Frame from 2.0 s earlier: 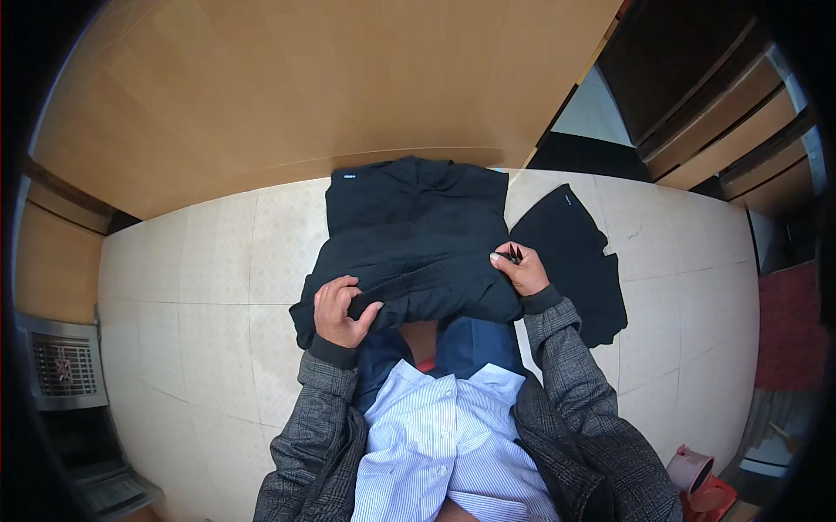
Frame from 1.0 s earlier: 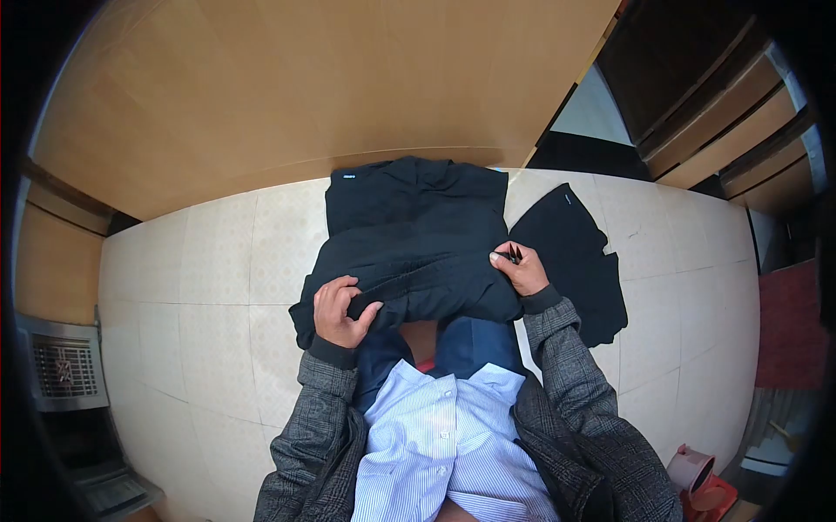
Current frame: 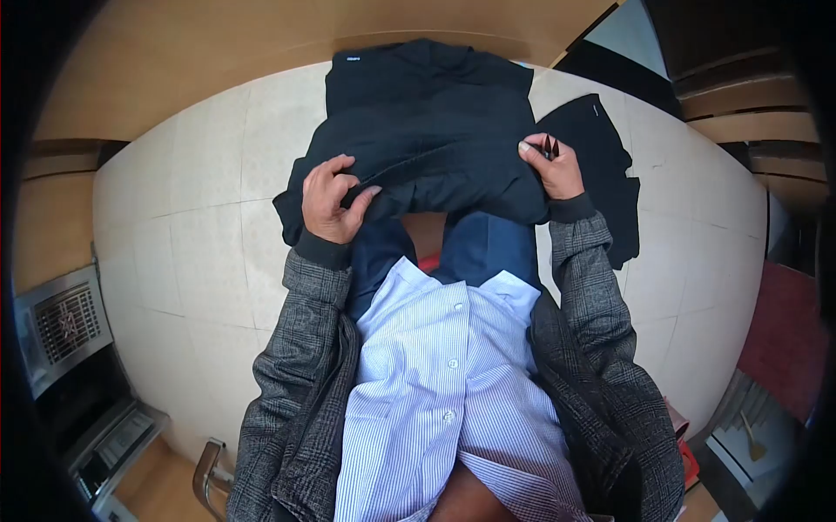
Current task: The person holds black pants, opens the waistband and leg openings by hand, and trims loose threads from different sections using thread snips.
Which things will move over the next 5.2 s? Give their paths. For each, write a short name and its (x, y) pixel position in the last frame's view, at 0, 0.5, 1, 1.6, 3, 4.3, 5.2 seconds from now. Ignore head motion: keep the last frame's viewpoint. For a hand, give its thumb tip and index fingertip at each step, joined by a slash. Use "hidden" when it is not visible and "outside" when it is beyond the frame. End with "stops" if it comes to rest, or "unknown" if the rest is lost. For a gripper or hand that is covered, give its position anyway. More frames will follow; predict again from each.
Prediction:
black pants: (425, 179) (430, 182) (435, 186) (432, 197) (431, 202) (435, 213) (431, 215)
black thread snips: (549, 147) (551, 155) (553, 170) (558, 197) (559, 208) (575, 176) (577, 183)
left hand: (373, 192)/(358, 184) (365, 195)/(358, 193) (358, 200)/(358, 199) (356, 222)/(358, 215) (345, 221)/(329, 202) (336, 221)/(318, 216) (319, 232)/(304, 229)
right hand: (522, 153)/(520, 148) (526, 165)/(524, 157) (526, 180)/(525, 174) (547, 201)/(541, 194) (551, 214)/(545, 202) (567, 180)/(566, 160) (567, 190)/(565, 180)

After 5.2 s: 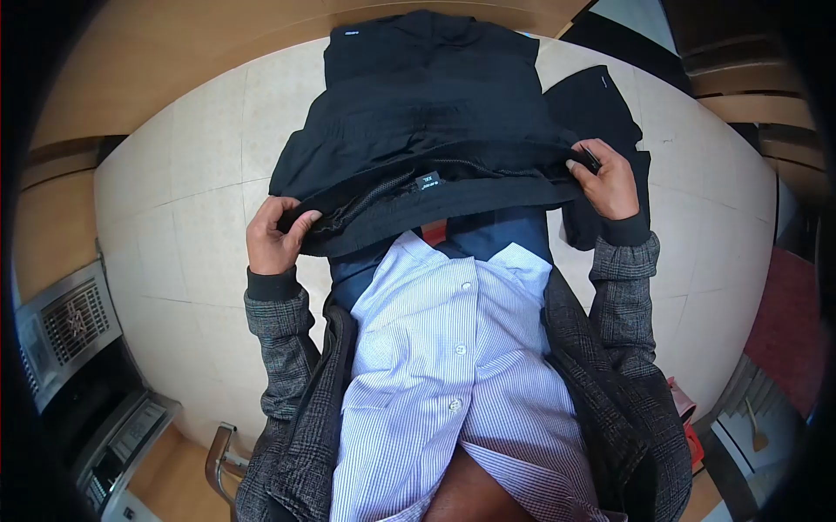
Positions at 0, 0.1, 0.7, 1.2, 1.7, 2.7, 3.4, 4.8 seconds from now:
black thread snips: (588, 159) (589, 160) (586, 164) (582, 161) (572, 153) (563, 150) (541, 128) (528, 170)
left hand: (314, 215)/(299, 212) (314, 215)/(299, 213) (304, 212)/(298, 205) (295, 194)/(292, 185) (294, 169)/(292, 165) (295, 164)/(295, 159) (314, 168)/(333, 123) (326, 171)/(327, 166)
right hand: (577, 166)/(575, 155) (577, 167)/(575, 157) (576, 172)/(574, 161) (572, 168)/(572, 162) (559, 159)/(560, 156) (550, 157)/(550, 149) (535, 155)/(530, 107) (530, 171)/(524, 154)

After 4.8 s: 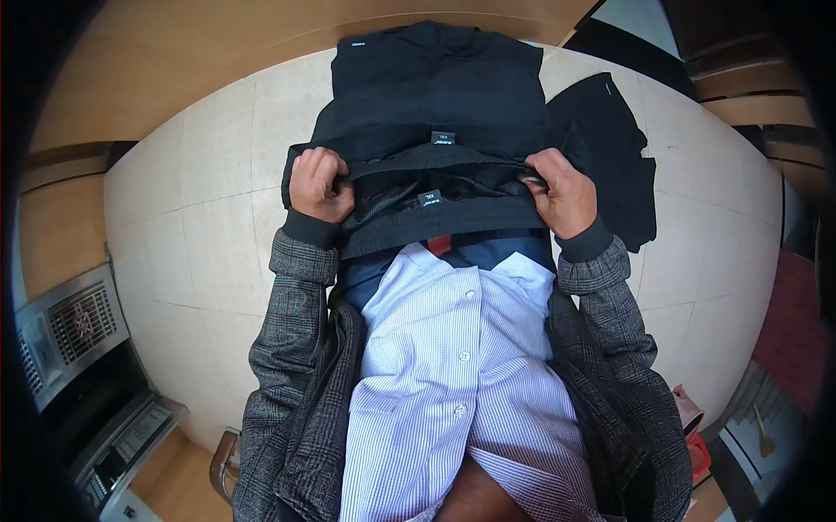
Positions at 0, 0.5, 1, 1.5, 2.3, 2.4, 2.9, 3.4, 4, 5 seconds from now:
black pants: (438, 213) (438, 213) (438, 213) (443, 204) (444, 213) (443, 216) (441, 227) (442, 242) (458, 236) (458, 236)
black pants: (438, 133) (440, 136) (440, 128) (442, 125) (438, 146) (438, 146) (438, 146) (438, 146) (447, 151) (437, 147)
black thread snips: (536, 180) (535, 192) (550, 166) (545, 171) (558, 210) (561, 217) (580, 223) (588, 250) (581, 171) (534, 167)
left hand: (340, 181)/(341, 176) (337, 182)/(346, 164) (353, 149)/(349, 147) (359, 158)/(348, 153) (338, 245)/(346, 233) (334, 251)/(342, 239) (308, 272)/(314, 254) (308, 302)/(310, 283) (360, 173)/(360, 139) (354, 178)/(353, 172)
right hand: (537, 181)/(531, 164) (540, 191)/(532, 174) (533, 162)/(536, 144) (534, 172)/(536, 159) (553, 206)/(549, 194) (555, 212)/(552, 198) (581, 225)/(573, 207) (584, 264)/(572, 242) (564, 187)/(564, 159) (527, 166)/(529, 158)

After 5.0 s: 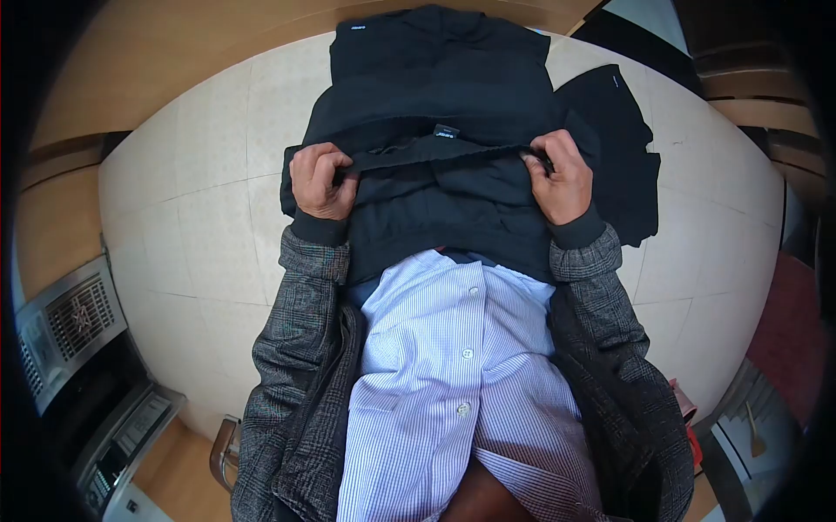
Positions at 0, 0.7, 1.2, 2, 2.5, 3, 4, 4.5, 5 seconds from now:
black pants: (438, 137) (443, 133) (454, 137) (454, 142) (454, 142) (454, 141) (450, 160) (451, 171) (452, 177)
black thread snips: (541, 162) (542, 161) (582, 182) (589, 192) (589, 191) (594, 201) (604, 223) (592, 257) (585, 215)
right hand: (533, 160)/(535, 152) (535, 159)/(538, 149) (572, 179)/(577, 169) (580, 188)/(583, 178) (580, 187)/(583, 177) unknown

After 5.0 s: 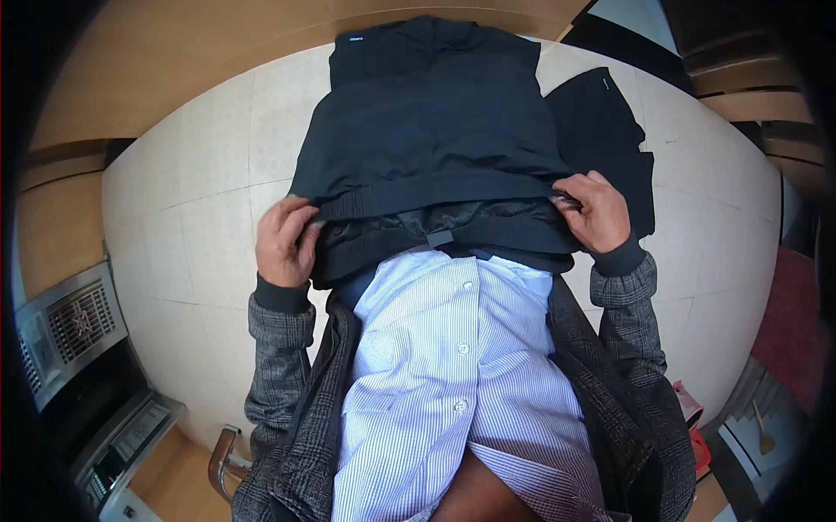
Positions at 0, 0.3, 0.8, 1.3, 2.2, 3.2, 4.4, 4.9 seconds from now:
black thread snips: (570, 201) (584, 188) (598, 185) (586, 232) (485, 185) (499, 197) (489, 190) (487, 192)
left hand: (315, 215)/(310, 203) (302, 203)/(305, 201) (297, 204)/(301, 206) (327, 273)/(327, 261) unknown
right hand: (560, 199)/(562, 186) (564, 187)/(564, 192) (572, 181)/(572, 193) (567, 243)/(569, 241) (484, 186)/(484, 184) (494, 189)/(493, 186) stops

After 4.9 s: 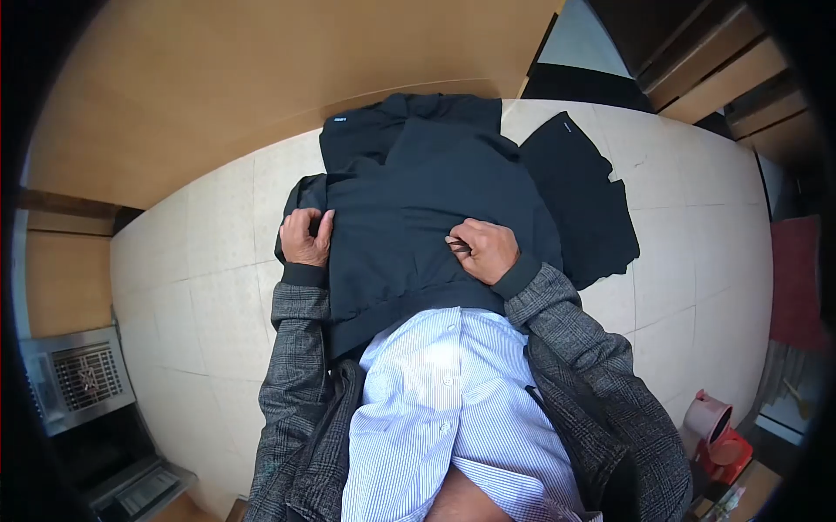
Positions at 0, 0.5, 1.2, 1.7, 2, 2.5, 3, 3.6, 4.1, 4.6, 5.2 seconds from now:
black pants: (425, 224) (430, 222) (440, 214) (450, 220) (423, 220) (372, 215) (351, 226) (340, 258) (339, 260) (325, 265) (325, 256)
black thread snips: (460, 245) (469, 242) (467, 236) (478, 232) (470, 227) (419, 212) (316, 196) (310, 248) (342, 294) (344, 283) (343, 279)
left hand: (331, 214)/(320, 218) (356, 219)/(347, 221) (361, 213)/(351, 214) (362, 202)/(352, 204) (345, 208)/(338, 209) (317, 221)/(313, 217) (308, 230)/(305, 225) (292, 286)/(285, 287) (275, 296)/(277, 297) (251, 306)/(251, 301) (245, 306)/(248, 301)
right hand: (463, 241)/(459, 237) (471, 239)/(467, 234) (469, 233)/(467, 228) (479, 230)/(477, 226) (467, 227)/(462, 225) (412, 213)/(407, 211) (321, 201)/(305, 202) (312, 247)/(298, 250) (342, 285)/(325, 288) (350, 283)/(334, 284) (345, 279)/(331, 279)

